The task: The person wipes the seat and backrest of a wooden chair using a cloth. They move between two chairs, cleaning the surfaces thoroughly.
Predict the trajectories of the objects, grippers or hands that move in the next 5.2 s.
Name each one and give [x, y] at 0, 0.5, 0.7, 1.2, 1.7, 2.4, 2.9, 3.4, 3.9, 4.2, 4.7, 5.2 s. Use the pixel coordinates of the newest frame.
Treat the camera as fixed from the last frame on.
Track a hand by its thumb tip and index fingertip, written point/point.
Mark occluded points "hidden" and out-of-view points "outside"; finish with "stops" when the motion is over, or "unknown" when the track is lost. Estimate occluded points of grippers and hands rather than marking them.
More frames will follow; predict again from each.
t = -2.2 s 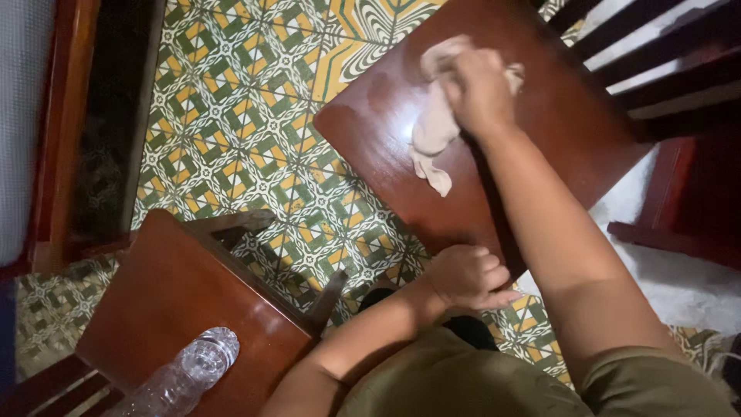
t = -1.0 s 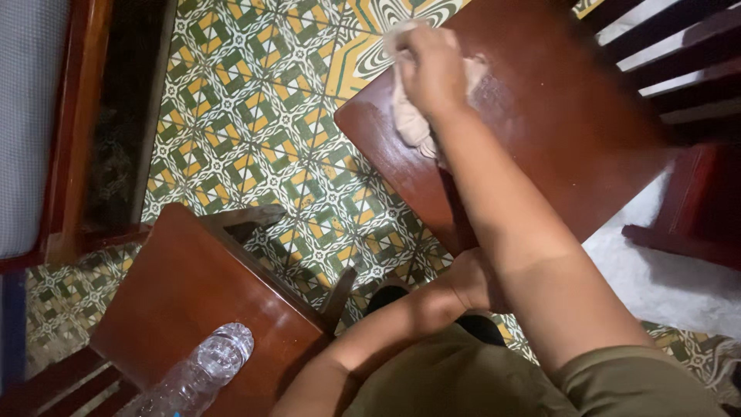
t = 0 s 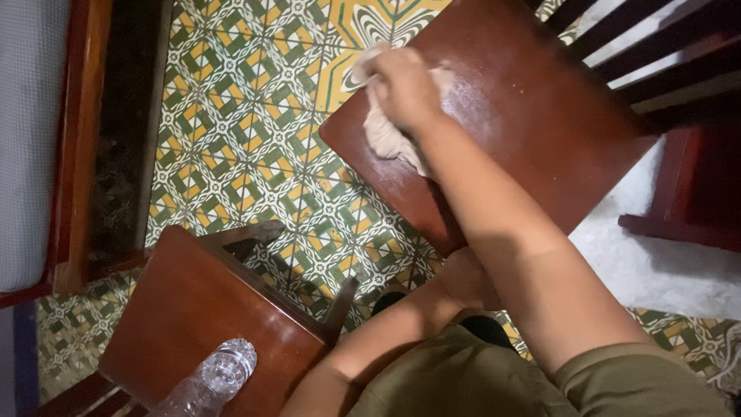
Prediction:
beige cloth: [388, 125] [388, 188] [404, 204] [441, 204] [477, 134] outside outside [495, 1] [486, 47] [491, 36] [504, 70] [510, 74]
left hand: [521, 289]/[512, 273] [519, 288]/[510, 282] [517, 287]/[507, 286] [419, 214]/[412, 197] [499, 136]/[494, 99] outside outside [516, 7]/outside [547, 35]/outside [538, 37]/[553, 5] [566, 67]/[576, 35] [575, 67]/[575, 41]
right hand: [375, 84]/[366, 72] [374, 175]/[364, 170] [395, 193]/[383, 187] [559, 221]/[561, 214] [582, 199]/[588, 186] [587, 188]/[598, 178] [591, 186]/[607, 170] [583, 185]/[598, 172] [579, 183]/[593, 170] [574, 183]/[588, 169] [572, 181]/[584, 169] [567, 179]/[581, 168]

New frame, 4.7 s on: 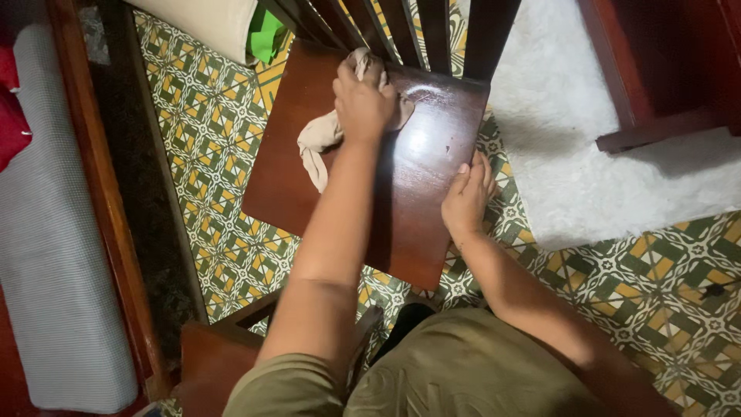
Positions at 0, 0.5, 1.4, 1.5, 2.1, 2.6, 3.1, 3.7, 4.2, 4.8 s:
beige cloth: [339, 122] [345, 122] [373, 129] [375, 131] [380, 130] [392, 126] [413, 136] [362, 127] [285, 87] [325, 116]
left hand: [385, 89]/[377, 62] [392, 85]/[381, 67] [431, 97]/[415, 74] [437, 103]/[424, 77] [443, 102]/[428, 75] [445, 114]/[454, 87] [480, 103]/[469, 75] [410, 139]/[399, 101] [307, 69]/[294, 38] [374, 108]/[374, 74]
right hand: [463, 169]/[473, 151] [461, 168]/[472, 151] [459, 168]/[471, 149] [458, 168]/[470, 151] [457, 164]/[469, 146] [457, 164]/[470, 149] [447, 168]/[464, 148] [462, 166]/[474, 150] stops

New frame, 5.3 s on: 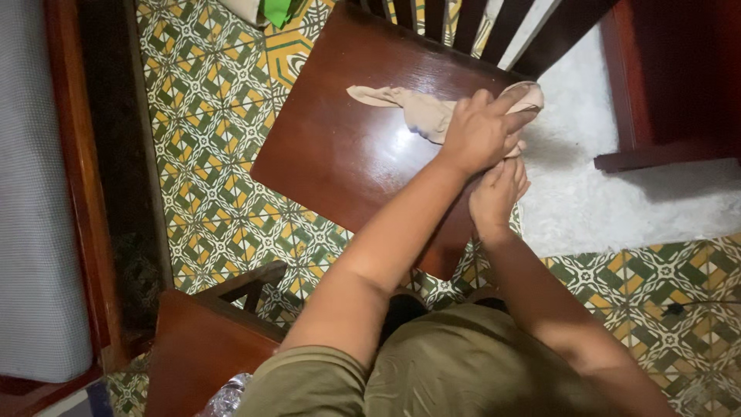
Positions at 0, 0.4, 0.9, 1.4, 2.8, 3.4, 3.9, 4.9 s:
beige cloth: [440, 116] [385, 84] [330, 54] [322, 65] [334, 80] [331, 121] [448, 160] [271, 125]
left hand: [515, 135]/[533, 115] [443, 90]/[454, 67] [359, 48]/[368, 27] [349, 54]/[355, 28] [350, 94]/[356, 73] [362, 118]/[357, 100] [490, 184]/[491, 170] [290, 119]/[288, 102]
right hand: [494, 163]/[506, 150] [499, 159]/[511, 145] [500, 160]/[510, 146] [499, 157]/[509, 141] [495, 158]/[505, 143] [496, 158]/[507, 141] [511, 155]/[507, 134] [501, 155]/[506, 134]

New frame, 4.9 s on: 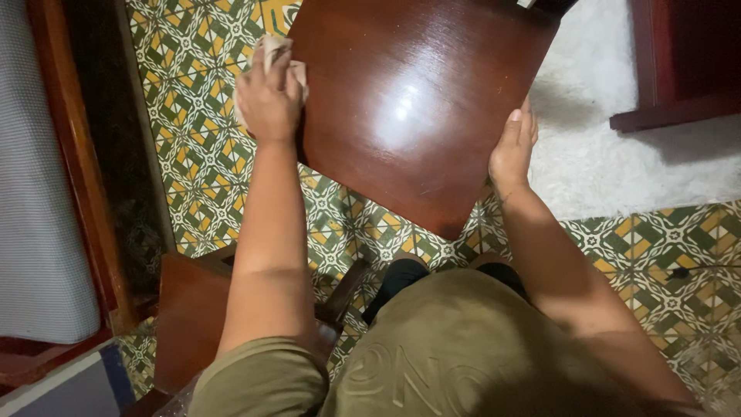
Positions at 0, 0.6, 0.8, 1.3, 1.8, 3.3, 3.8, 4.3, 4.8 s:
beige cloth: [271, 76] [328, 120] [375, 146] [444, 184] [425, 187] [351, 196] [326, 179] [338, 190] [255, 131]
left hand: [291, 71]/[289, 51] [363, 115]/[357, 96] [425, 149]/[413, 123] [485, 209]/[491, 191] [455, 203]/[460, 183] [374, 205]/[376, 189] [339, 181]/[338, 167] [357, 196]/[356, 183] [270, 140]/[266, 125]
right hand: [517, 113]/[523, 90] [524, 114]/[520, 90] [524, 113]/[523, 89] [513, 163]/[496, 155] [476, 205]/[478, 187] [476, 211]/[472, 190] [468, 210]/[467, 190] [470, 211]/[474, 191] [469, 212]/[474, 193]

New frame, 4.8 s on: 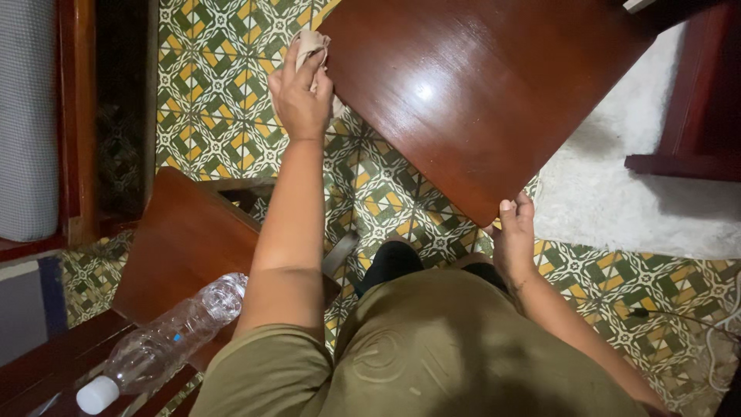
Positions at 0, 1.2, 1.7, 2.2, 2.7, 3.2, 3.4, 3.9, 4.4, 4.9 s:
beige cloth: [310, 60] [381, 135] [300, 54] [339, 102] [433, 220] [467, 249] [492, 244] [535, 229] [549, 199] [608, 103]
left hand: [322, 75]/[323, 57] [393, 148]/[403, 127] [310, 58]/[305, 40] [346, 94]/[330, 69] [438, 226]/[441, 201] [458, 226]/[477, 218] [490, 250]/[501, 223] [520, 203]/[525, 197] [531, 202]/[521, 169] [524, 196]/[515, 159]
right hand: [506, 202]/[510, 187] [504, 201]/[506, 183] [505, 201]/[506, 185] [508, 204]/[511, 182] [499, 204]/[506, 190] [478, 262]/[474, 239] [500, 251]/[481, 231] [538, 226]/[557, 220] [538, 211]/[564, 190] [598, 112]/[617, 96]

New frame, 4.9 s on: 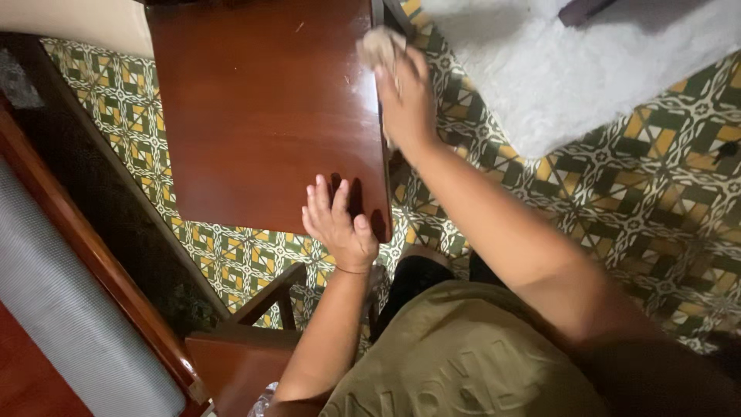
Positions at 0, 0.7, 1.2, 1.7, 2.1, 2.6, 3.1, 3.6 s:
beige cloth: [382, 56] [387, 161] [372, 43] [378, 36] [373, 49] [375, 12] [391, 170] [390, 136]
left hand: [361, 212]/[342, 179] [361, 203]/[340, 171] stops
right hand: [381, 71]/[385, 42] [387, 178]/[387, 151] [372, 64]/[373, 30] [375, 58]/[377, 32] [370, 67]/[375, 36] [376, 28]/[374, 10] [392, 184]/[385, 159] [389, 147]/[385, 122]

